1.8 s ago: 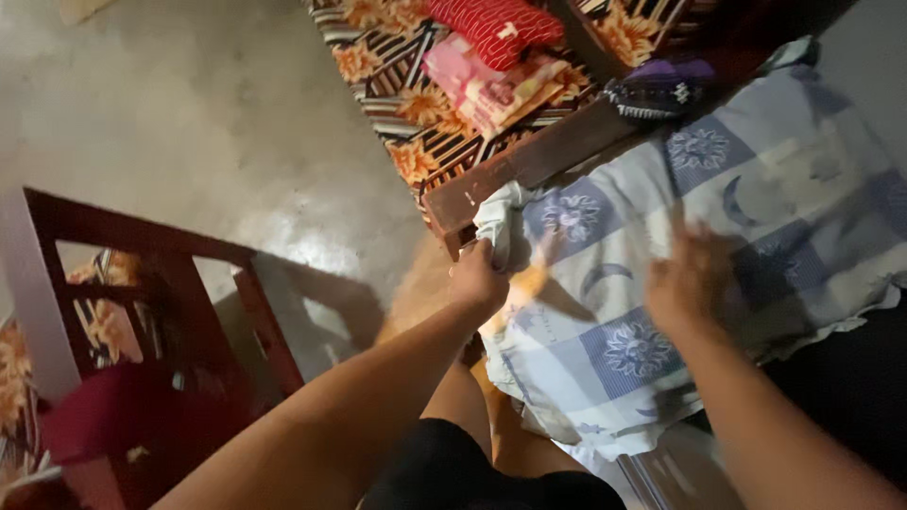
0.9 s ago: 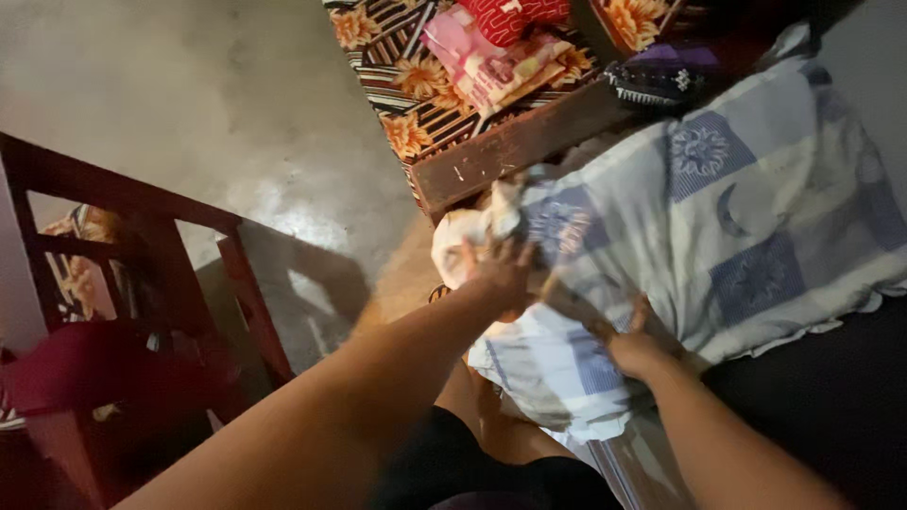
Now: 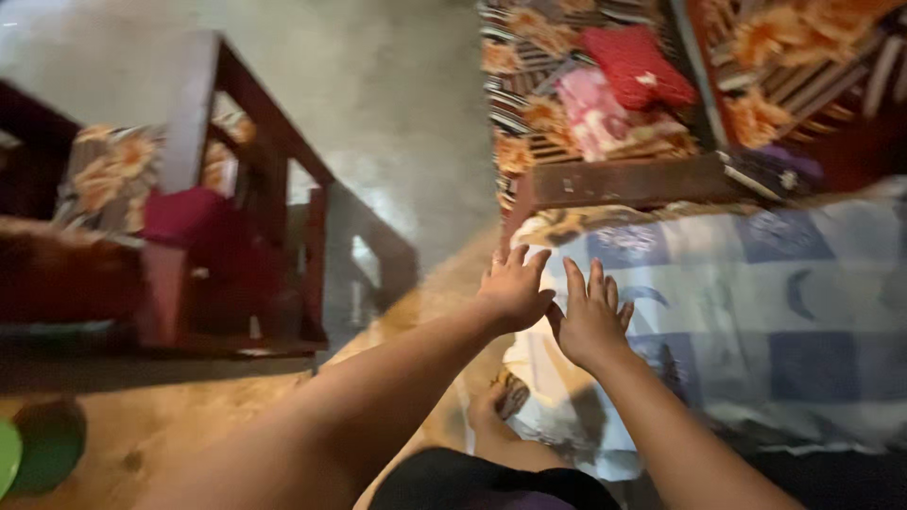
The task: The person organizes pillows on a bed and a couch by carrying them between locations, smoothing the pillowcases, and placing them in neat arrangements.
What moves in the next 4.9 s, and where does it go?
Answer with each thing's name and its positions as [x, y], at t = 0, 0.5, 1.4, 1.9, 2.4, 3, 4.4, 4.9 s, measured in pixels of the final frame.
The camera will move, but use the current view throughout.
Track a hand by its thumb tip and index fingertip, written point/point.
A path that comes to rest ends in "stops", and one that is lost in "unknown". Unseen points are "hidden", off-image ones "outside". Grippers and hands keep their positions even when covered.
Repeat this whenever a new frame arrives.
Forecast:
left hand: [553, 298]/[546, 251] [251, 345]/[198, 298] outside outside outside outside outside outside
right hand: [545, 307]/[570, 261] [271, 336]/[276, 273] outside outside outside outside outside outside

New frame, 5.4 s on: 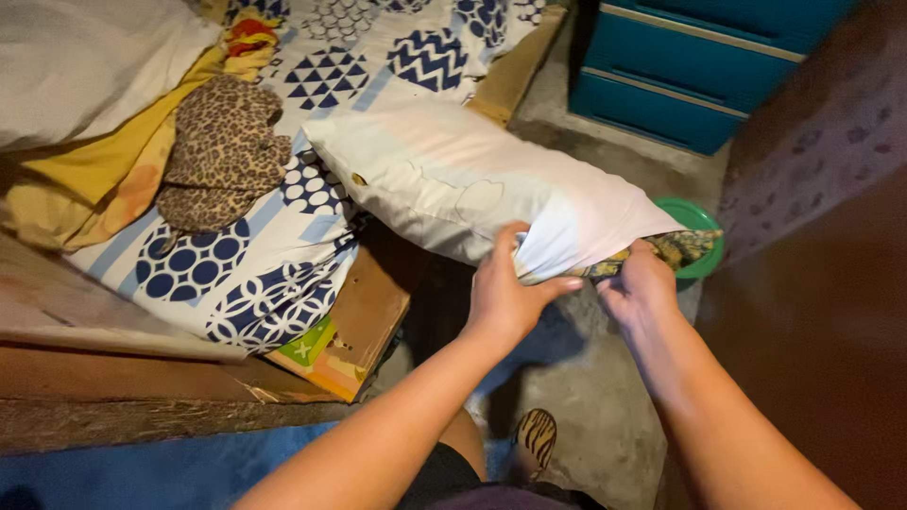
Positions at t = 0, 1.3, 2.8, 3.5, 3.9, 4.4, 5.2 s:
pale pink pastel pillow: [489, 191] outside outside outside outside outside outside
left hand: [572, 271]/[503, 226] outside outside outside outside outside outside
right hand: [631, 234]/[619, 233] outside outside outside outside outside outside

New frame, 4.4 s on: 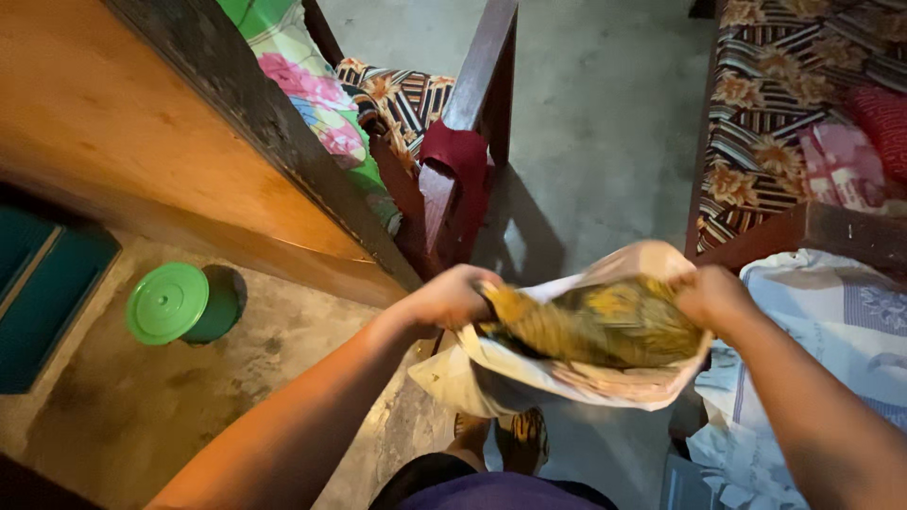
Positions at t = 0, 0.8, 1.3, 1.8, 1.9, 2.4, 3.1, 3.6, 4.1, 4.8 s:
pale pink pastel pillow: [581, 333] [636, 310] [603, 342] [657, 315] [704, 294] outside outside outside outside outside
left hand: [487, 321]/[510, 317] [519, 388]/[504, 353] [610, 298]/[609, 294] [650, 242]/[626, 244] [590, 250]/[563, 253] [592, 302]/[590, 327] [866, 374]/[808, 363] [786, 359]/[732, 352] [776, 345]/[742, 350] outside
right hand: [676, 292]/[675, 284] [743, 220]/[739, 201] [631, 344]/[739, 299] [726, 338]/[753, 324] [795, 330]/[824, 319] outside outside outside outside outside

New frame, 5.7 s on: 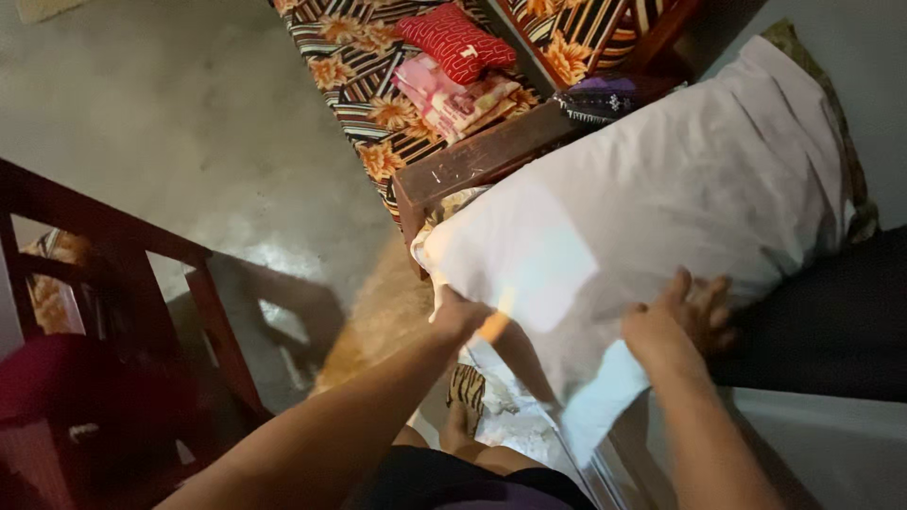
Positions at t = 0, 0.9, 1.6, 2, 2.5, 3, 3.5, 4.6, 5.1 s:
pale pink pastel pillow: [645, 234] [647, 214] [639, 133] [653, 115] [669, 86] [674, 64] [621, 99] [595, 162] [595, 162]
left hand: [491, 289]/[458, 278] [513, 205]/[480, 159] [595, 69]/[604, 18] [651, 42]/outside [662, 34]/outside [628, 97]/[642, 55] [507, 149]/[476, 114] [418, 249]/[381, 211] [126, 505]/[58, 497]
right hand: [633, 323]/[679, 286] [615, 191]/[652, 181] [721, 61]/[743, 60] [741, 30]/[787, 19] outside [650, 64]/[697, 55] [626, 126]/[673, 121] [410, 277]/[415, 207] outside/[69, 478]

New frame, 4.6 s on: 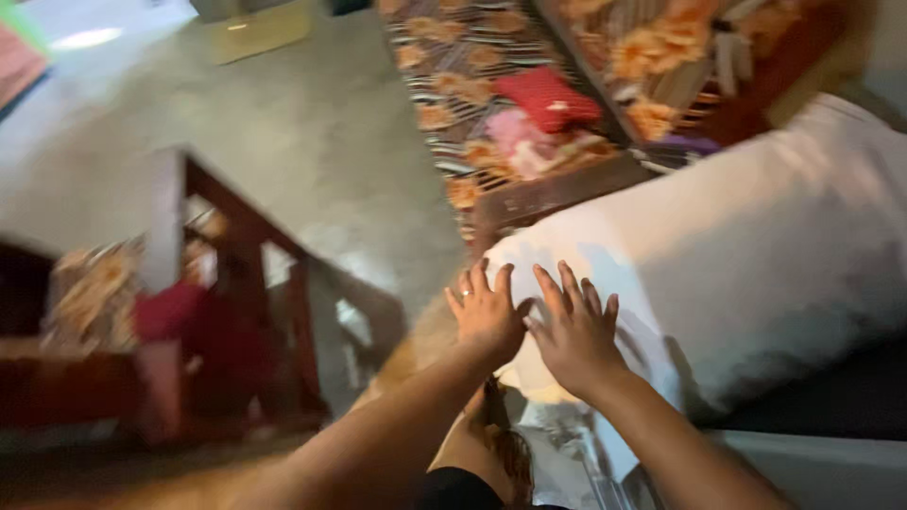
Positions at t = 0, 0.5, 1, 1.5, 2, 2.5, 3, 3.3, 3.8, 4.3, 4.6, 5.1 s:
left hand: [531, 302]/[507, 265] [283, 443]/[245, 422] outside outside outside outside unknown
right hand: [524, 325]/[540, 269] [289, 464]/[262, 410] outside outside outside outside unknown

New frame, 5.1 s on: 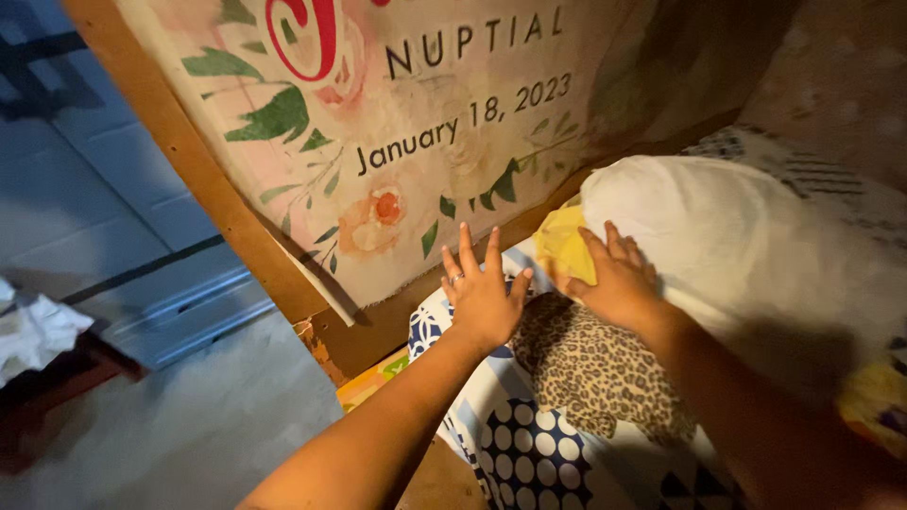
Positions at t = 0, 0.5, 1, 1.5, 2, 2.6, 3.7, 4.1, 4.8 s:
white pillow with knotted case: [737, 262] [737, 262] [702, 235] [648, 312] [536, 371] [410, 475] outside outside outside
left hand: [529, 274]/[494, 229] [517, 259]/[488, 218] [522, 259]/[494, 230] [516, 293]/[528, 296] [429, 352]/[441, 341] outside/[208, 461] outside outside outside
right hand: [571, 288]/[584, 230] [596, 252]/[596, 212] [609, 228]/[599, 224] [505, 346]/[495, 344] [506, 356]/[548, 284] [275, 502]/[323, 444] outside outside outside

